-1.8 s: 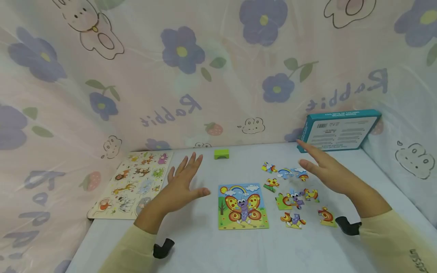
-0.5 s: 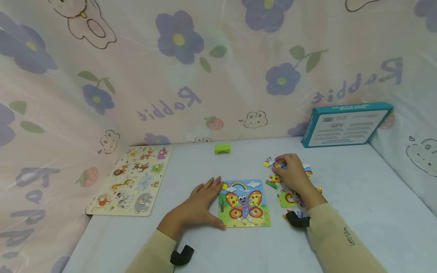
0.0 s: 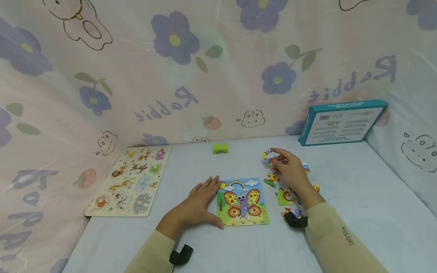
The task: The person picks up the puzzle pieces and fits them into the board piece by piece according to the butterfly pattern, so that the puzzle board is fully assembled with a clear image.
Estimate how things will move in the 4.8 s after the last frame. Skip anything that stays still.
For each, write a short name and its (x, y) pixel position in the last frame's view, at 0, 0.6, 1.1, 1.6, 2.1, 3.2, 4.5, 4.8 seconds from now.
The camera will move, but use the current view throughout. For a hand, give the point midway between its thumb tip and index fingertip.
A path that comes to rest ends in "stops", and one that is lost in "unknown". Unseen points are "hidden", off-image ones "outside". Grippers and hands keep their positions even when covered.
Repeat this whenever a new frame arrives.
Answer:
sun puzzle piece: (270, 156) (240, 179) (230, 188) stops
rainbow puzzle piece: (285, 168) (285, 168) (285, 168) (285, 168) (285, 168) (285, 168) (281, 167) (271, 167)
right hand: (275, 155) (245, 177) (236, 194) (228, 201) (233, 183) (306, 139) (290, 162) (281, 163)

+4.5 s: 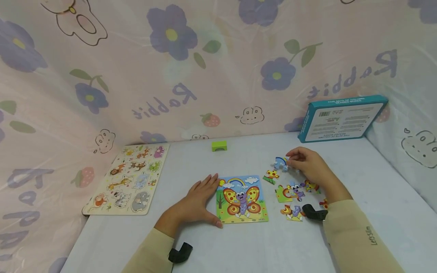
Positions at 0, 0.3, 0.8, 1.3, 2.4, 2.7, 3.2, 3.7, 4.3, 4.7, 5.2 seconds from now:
rainbow puzzle piece: (281, 164) (271, 164) (256, 168) (239, 184) stops
right hand: (289, 159) (281, 160) (265, 164) (248, 179) (235, 201) (234, 203) (233, 195) (261, 167) (318, 145) (312, 156) (306, 166)

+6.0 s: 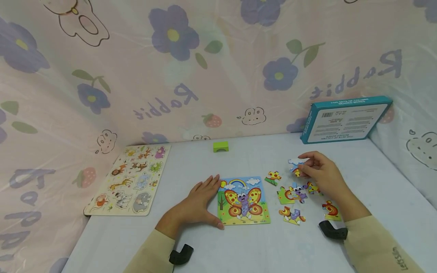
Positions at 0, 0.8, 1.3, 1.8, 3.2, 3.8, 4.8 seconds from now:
cloud and wing tip puzzle piece: (297, 166) (259, 184) (255, 186) stops
tree and yellow wing puzzle piece: (273, 177) (273, 177) (273, 177) (273, 177) (273, 177) (283, 178) (265, 176)
right hand: (303, 161) (263, 181) (259, 183) (252, 198) (281, 166) (279, 179) (274, 174)

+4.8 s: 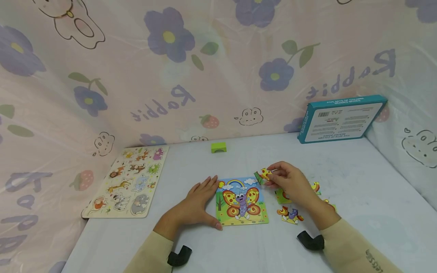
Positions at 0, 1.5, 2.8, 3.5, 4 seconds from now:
tree and yellow wing puzzle piece: (263, 176) (223, 199) stops
right hand: (271, 174) (229, 211) (255, 178) (290, 159) (281, 189)

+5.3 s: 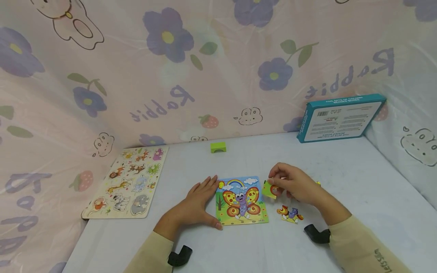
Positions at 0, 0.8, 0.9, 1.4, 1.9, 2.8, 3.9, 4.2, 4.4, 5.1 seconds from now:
green grass and orange wing puzzle piece: (271, 190) (236, 205) (234, 209) (230, 213) stops
right hand: (271, 181) (242, 201) (239, 204) (235, 209) (230, 219) (228, 224) (300, 169) (306, 172) (297, 189) (296, 191)

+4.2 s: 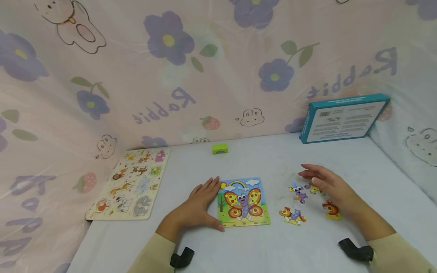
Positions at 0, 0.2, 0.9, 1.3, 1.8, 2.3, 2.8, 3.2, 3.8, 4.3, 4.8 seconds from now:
purple butterfly face puzzle piece: (298, 192) (299, 192) (299, 190) (291, 194) (271, 200) (248, 202) (243, 202) stops
right hand: (309, 173) (300, 190) (299, 192) (295, 188) (277, 195) (255, 196) (248, 195) (243, 208) (241, 215) (239, 212) (271, 186)

